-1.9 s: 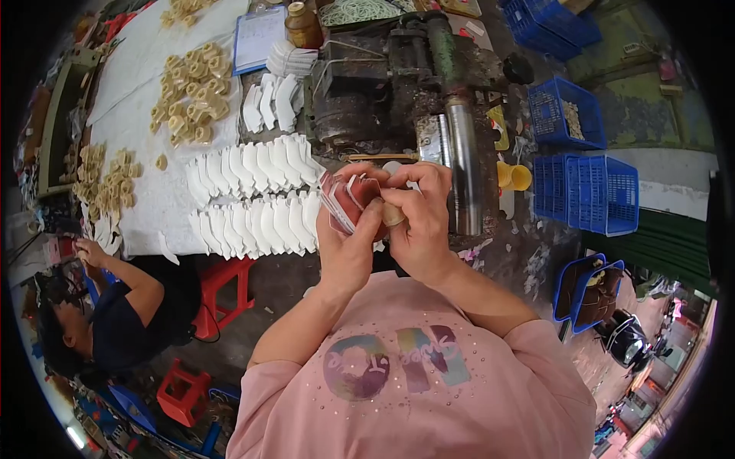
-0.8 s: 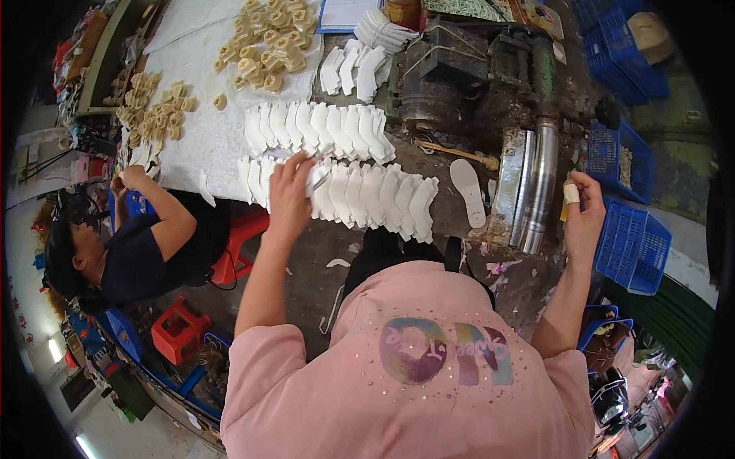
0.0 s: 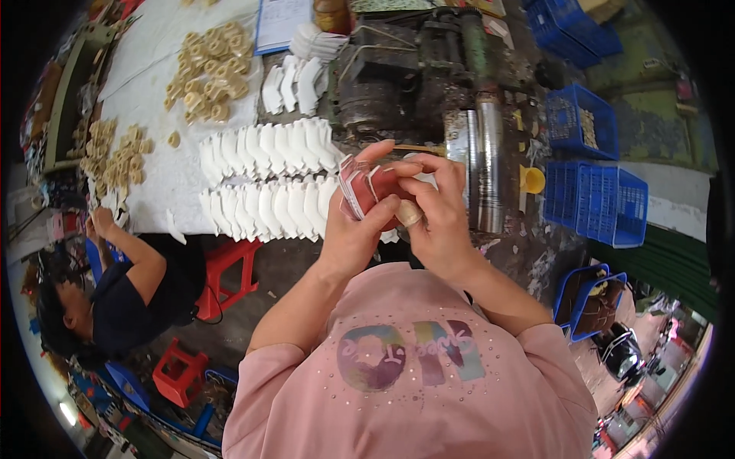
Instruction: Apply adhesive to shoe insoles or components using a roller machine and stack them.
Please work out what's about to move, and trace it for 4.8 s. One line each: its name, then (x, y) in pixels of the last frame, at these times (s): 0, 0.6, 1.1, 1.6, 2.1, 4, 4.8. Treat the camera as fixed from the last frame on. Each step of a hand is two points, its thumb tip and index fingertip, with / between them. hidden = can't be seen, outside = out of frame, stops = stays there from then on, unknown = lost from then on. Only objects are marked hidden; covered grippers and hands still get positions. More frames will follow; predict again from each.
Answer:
stack of white and pink curved shoe pieces: (361, 189) (357, 159) (455, 198) (250, 234) (273, 200) (237, 246) (358, 167)
curved pink and white shoe piece: (385, 184) (493, 176) (468, 176) hidden hidden hidden hidden
left hand: (397, 196)/(383, 144) (387, 165)/(372, 139) (447, 211)/(466, 177) (248, 241)/(254, 219) (290, 212)/(288, 181) (240, 253)/(247, 238) (388, 177)/(377, 148)
right hand: (396, 204)/(395, 178) (495, 189)/(502, 182) (519, 166)/(518, 152) (531, 161)/(530, 150) (503, 175)/(497, 159) (527, 152)/(527, 139) (513, 167)/(508, 154)

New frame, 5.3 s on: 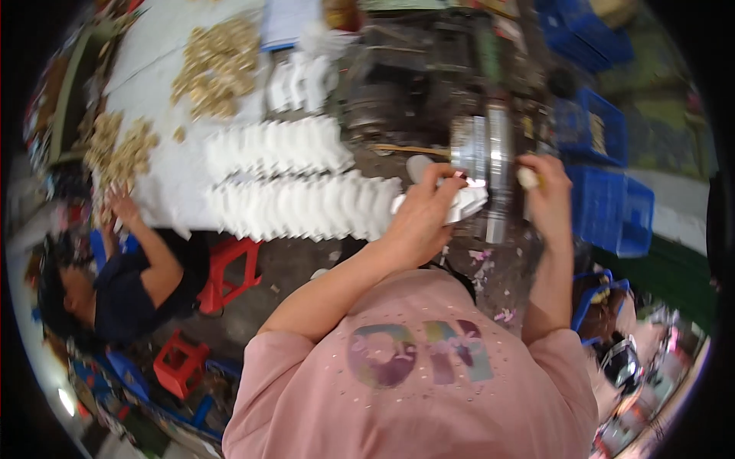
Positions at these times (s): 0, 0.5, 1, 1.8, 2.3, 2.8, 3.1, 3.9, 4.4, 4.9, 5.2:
stack of white and pink curved shoe pieces: (457, 203) (235, 224) (238, 213) (381, 181) (459, 199) (272, 179) (224, 233) (378, 183) (420, 180) (385, 183) (216, 214)
curved pink and white shoe piece: (473, 182) (242, 197) hidden hidden hidden hidden hidden hidden hidden hidden hidden
curved pink and white shoe piece: hidden hidden hidden (405, 179) (511, 189) (289, 162) hidden hidden hidden hidden hidden
curved pink and white shoe piece: hidden hidden hidden hidden hidden hidden hidden (397, 178) (528, 171) (414, 185) (222, 201)
left hand: (448, 218)/(463, 183) (235, 228)/(242, 212) (249, 223)/(245, 204) (410, 184)/(392, 143) (442, 214)/(472, 178) (273, 190)/(270, 162) (231, 243)/(236, 223) (412, 195)/(409, 151) (415, 199)/(435, 153) (380, 201)/(393, 170) (216, 219)/(216, 198)
right hand: (527, 174)/(523, 161) (533, 163)/(533, 150) (532, 164)/(533, 149) (412, 194)/(418, 185) (523, 182)/(518, 177) (535, 173)/(532, 163) (537, 169)/(536, 153) (407, 194)/(413, 180) (545, 183)/(546, 179) (535, 171)/(535, 160) (537, 164)/(537, 155)

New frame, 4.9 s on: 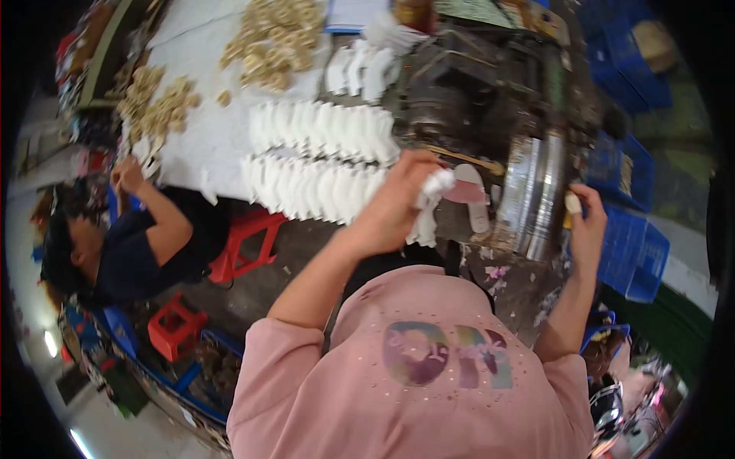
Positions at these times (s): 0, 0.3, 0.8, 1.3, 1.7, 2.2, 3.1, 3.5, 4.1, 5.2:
stack of white and pink curved shoe pieces: (434, 185) (244, 190) (275, 170) (490, 192) (448, 170) (506, 213) (235, 210) (343, 175) (484, 198) (334, 104)
curved pink and white shoe piece: (462, 192) (253, 177) hidden hidden hidden hidden hidden hidden hidden hidden
curved pink and white shoe piece: hidden hidden hidden hidden (510, 194) (549, 208) hidden hidden hidden hidden
left hand: (425, 201)/(446, 173) (244, 195)/(247, 173) (278, 187)/(284, 160) (502, 213)/(505, 155) (478, 188)/(464, 138) (483, 223)/(518, 194) (238, 217)/(244, 207) (363, 191)/(372, 160) (504, 218)/(506, 171) (324, 121)/(332, 89)
right hand: (570, 197)/(571, 186) (572, 190)/(573, 182) (566, 195)/(567, 184) (489, 207)/(497, 191) (525, 220)/(531, 218) (561, 201)/(559, 195) (586, 192)/(588, 178) (479, 205)/(483, 185) (497, 213)/(506, 209) (566, 194)/(568, 182)

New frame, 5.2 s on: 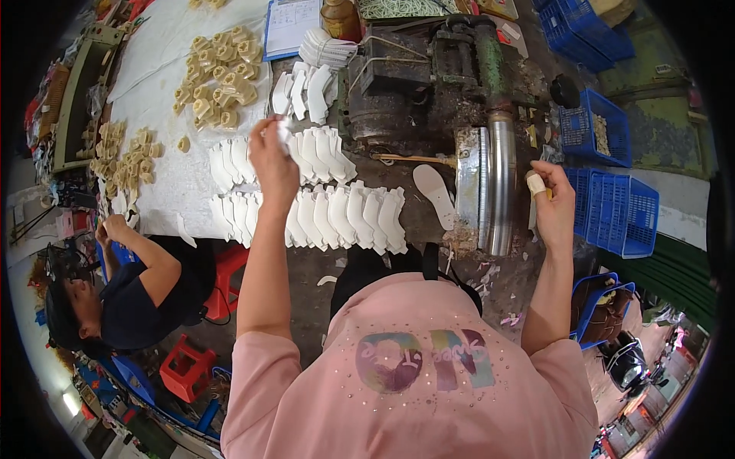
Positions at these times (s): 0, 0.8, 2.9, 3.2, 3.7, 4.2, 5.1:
stack of white and pink curved shoe pieces: (283, 132) (399, 177) (317, 176) (361, 171) (390, 172) (456, 209) (305, 172)
curved pink and white shoe piece: hidden hidden hidden hidden (496, 170) (466, 189) hidden
left hand: (277, 150)/(278, 119) (424, 193)/(431, 151) (309, 187)/(327, 168) (384, 182)/(387, 151) (421, 184)/(409, 148) (439, 228)/(465, 194) (310, 186)/(314, 165)
right hand: (532, 177)/(533, 165) (426, 200)/(432, 178) (536, 184)/(535, 172) (456, 205)/(459, 184) (502, 187)/(506, 182) (536, 192)/(533, 175) (534, 187)/(535, 171)

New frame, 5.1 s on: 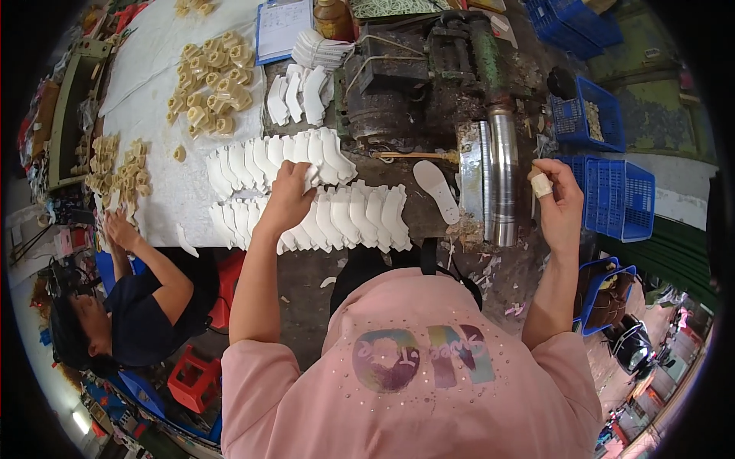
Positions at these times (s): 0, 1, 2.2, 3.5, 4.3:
stack of white and pink curved shoe pieces: (304, 177) (405, 171) (277, 156) (380, 176) (312, 160)
curved pink and white shoe piece: hidden (458, 178) (305, 138) hidden hidden
curved pink and white shoe piece: hidden hidden hidden (488, 184) (354, 152)
left hand: (310, 190)/(313, 169) (426, 175)/(419, 145) (288, 168)/(291, 138) (403, 176)/(404, 157) (315, 169)/(321, 141)
right hand: (533, 178)/(534, 162) (481, 197)/(483, 195) (527, 179)/(527, 165) (493, 193)/(492, 176) (541, 177)/(540, 158)

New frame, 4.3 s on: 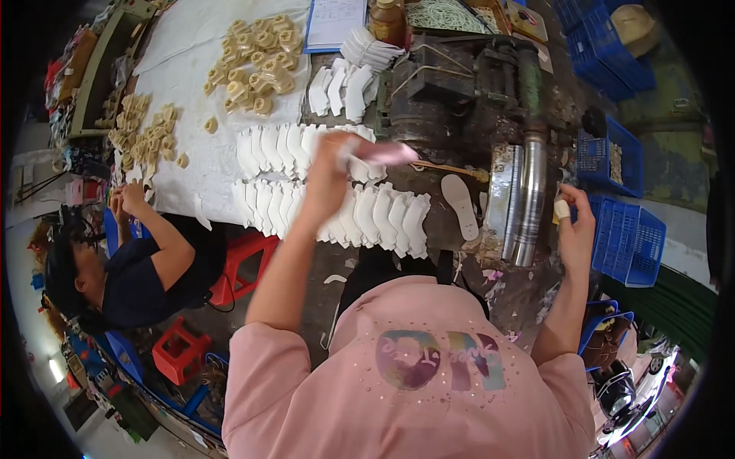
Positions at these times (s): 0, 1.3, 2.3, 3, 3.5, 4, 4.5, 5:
stack of white and pink curved shoe pieces: (346, 154) (440, 192) (467, 192) (471, 189) (481, 223) (284, 143) (294, 173) (382, 182)
curved pink and white shoe piece: hidden hidden hidden (484, 192) (530, 217) (302, 131) hidden hidden
left hand: (347, 163)/(358, 137) (464, 206)/(464, 159) (479, 197)/(476, 168) (487, 197)/(469, 152) (469, 232)/(497, 202) (282, 152)/(287, 128) (289, 173)/(300, 162) (394, 180)/(409, 158)
right hand: (560, 204)/(561, 186) (453, 203)/(461, 186) (488, 204)/(495, 199) (487, 209)/(494, 202) (538, 211)/(533, 202) (428, 383)/(428, 386) (466, 410)/(483, 411) (473, 232)/(477, 201)

